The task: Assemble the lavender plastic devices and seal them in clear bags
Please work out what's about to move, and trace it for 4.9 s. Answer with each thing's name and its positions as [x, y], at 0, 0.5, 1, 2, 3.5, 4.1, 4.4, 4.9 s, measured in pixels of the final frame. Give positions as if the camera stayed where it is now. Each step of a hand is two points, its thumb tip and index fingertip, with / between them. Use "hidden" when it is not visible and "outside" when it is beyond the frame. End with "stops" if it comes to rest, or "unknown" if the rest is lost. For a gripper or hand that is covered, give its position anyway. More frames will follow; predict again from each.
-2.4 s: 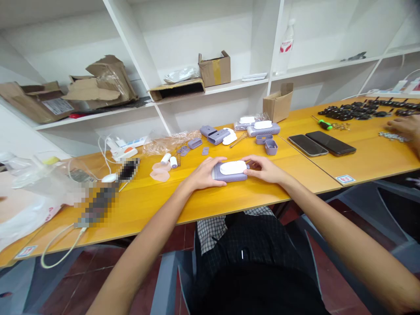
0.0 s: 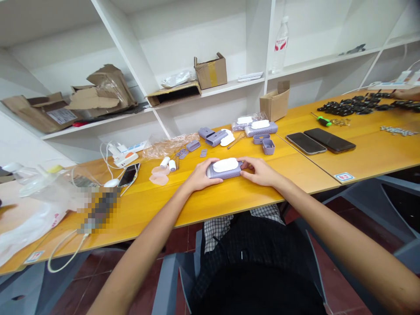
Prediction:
right hand: [241, 173]/[234, 162] [240, 172]/[235, 163] [242, 172]/[237, 164] [241, 174]/[238, 166] stops

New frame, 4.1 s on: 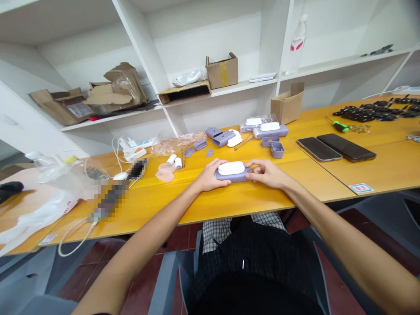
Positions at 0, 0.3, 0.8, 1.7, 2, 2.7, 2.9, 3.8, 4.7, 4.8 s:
left hand: [230, 183]/[229, 164] [231, 183]/[229, 164] [230, 184]/[229, 165] [230, 177]/[230, 168] [230, 176]/[230, 167] [229, 173]/[228, 163] [219, 163]/[222, 158] [210, 167]/[209, 159] [200, 164]/[198, 158] [199, 162]/[200, 158]
right hand: [244, 176]/[244, 171] [244, 176]/[245, 170] [244, 177]/[243, 170] [242, 188]/[239, 169] [242, 187]/[239, 169] [240, 181]/[236, 164] [244, 178]/[238, 159] [250, 169]/[250, 160] stops

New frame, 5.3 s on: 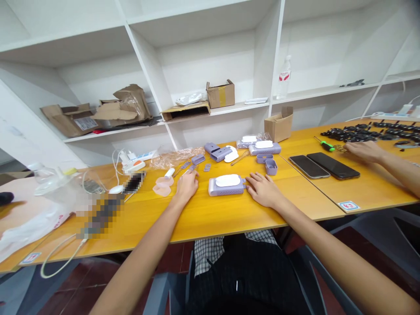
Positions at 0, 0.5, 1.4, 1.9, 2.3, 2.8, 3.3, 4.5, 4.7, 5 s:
small flat lavender plate: [207, 168] [207, 168] [207, 168] [207, 168] [218, 170] [223, 174] [214, 167] [240, 201] stops
long metal coil spring: [240, 159] [240, 159] [240, 159] [240, 159] [240, 159] [238, 166] [252, 167] [254, 181] [260, 191] [261, 191]
small white plastic piece: [176, 177] [176, 177] [191, 183] [185, 179] [180, 175] stops
left hand: [193, 181]/[198, 177] [201, 165]/[196, 162] [190, 186]/[190, 177] unknown
right hand: [247, 187]/[245, 179] [244, 171]/[236, 155] [244, 169]/[242, 166] [241, 168]/[246, 169] [242, 162]/[243, 169] [237, 170]/[237, 167] [246, 163]/[250, 162] [243, 195]/[242, 193] [246, 200]/[241, 194] [247, 201]/[242, 194]

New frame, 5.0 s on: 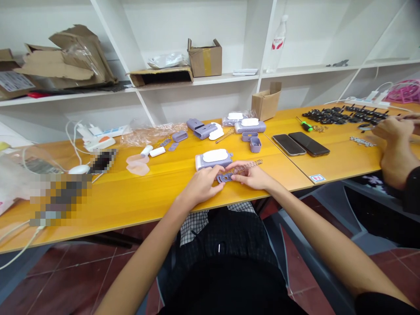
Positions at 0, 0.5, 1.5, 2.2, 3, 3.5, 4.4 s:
long metal coil spring: [245, 167] [243, 168] [243, 164] [237, 159] [237, 162] stops
left hand: [223, 183]/[225, 175] [224, 183]/[225, 176] [225, 186]/[225, 179] [224, 185]/[224, 180] [223, 185]/[221, 182] [225, 186]/[220, 182] [224, 185]/[218, 179]

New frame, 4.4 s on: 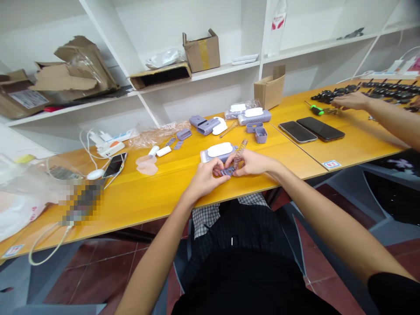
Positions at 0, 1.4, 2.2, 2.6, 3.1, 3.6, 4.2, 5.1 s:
small flat lavender plate: [227, 171] [227, 166] [224, 165] [224, 165] [223, 166] [223, 166] [221, 163] [222, 158]
long metal coil spring: [239, 155] [244, 152] [241, 155] [241, 161] [239, 168] [239, 165] [237, 161] [238, 153]
left hand: [230, 178]/[223, 173] [223, 172]/[221, 163] [224, 171]/[222, 162] [223, 172]/[221, 163] [222, 172]/[221, 162] [222, 171]/[219, 162] [222, 168]/[218, 159] [223, 166]/[219, 158]
right hand: [235, 176]/[226, 171] [228, 173]/[225, 169] [224, 171]/[225, 166] [232, 171]/[222, 168] [230, 174]/[223, 175] [228, 172]/[219, 173] [223, 168]/[219, 166] [220, 168]/[220, 159]

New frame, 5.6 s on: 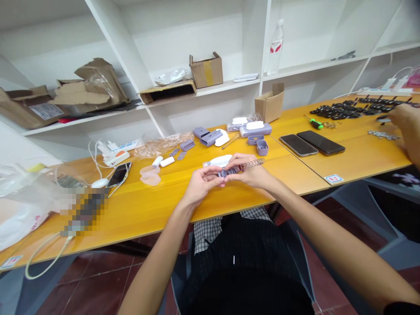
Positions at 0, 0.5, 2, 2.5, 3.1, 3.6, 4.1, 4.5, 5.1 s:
long metal coil spring: [246, 166] [251, 167] [247, 166] [250, 161] [245, 168] [248, 164] [244, 170] [240, 175] [232, 170]
left hand: [226, 179]/[222, 171] [226, 180]/[223, 171] [223, 175]/[216, 166] [222, 176]/[216, 167] [223, 176]/[216, 168] [221, 174]/[213, 169] [222, 175]/[208, 172] [221, 176]/[208, 175] [225, 176]/[213, 173]
right hand: [222, 179]/[223, 172] [233, 179]/[226, 173] [226, 173]/[222, 167] stops

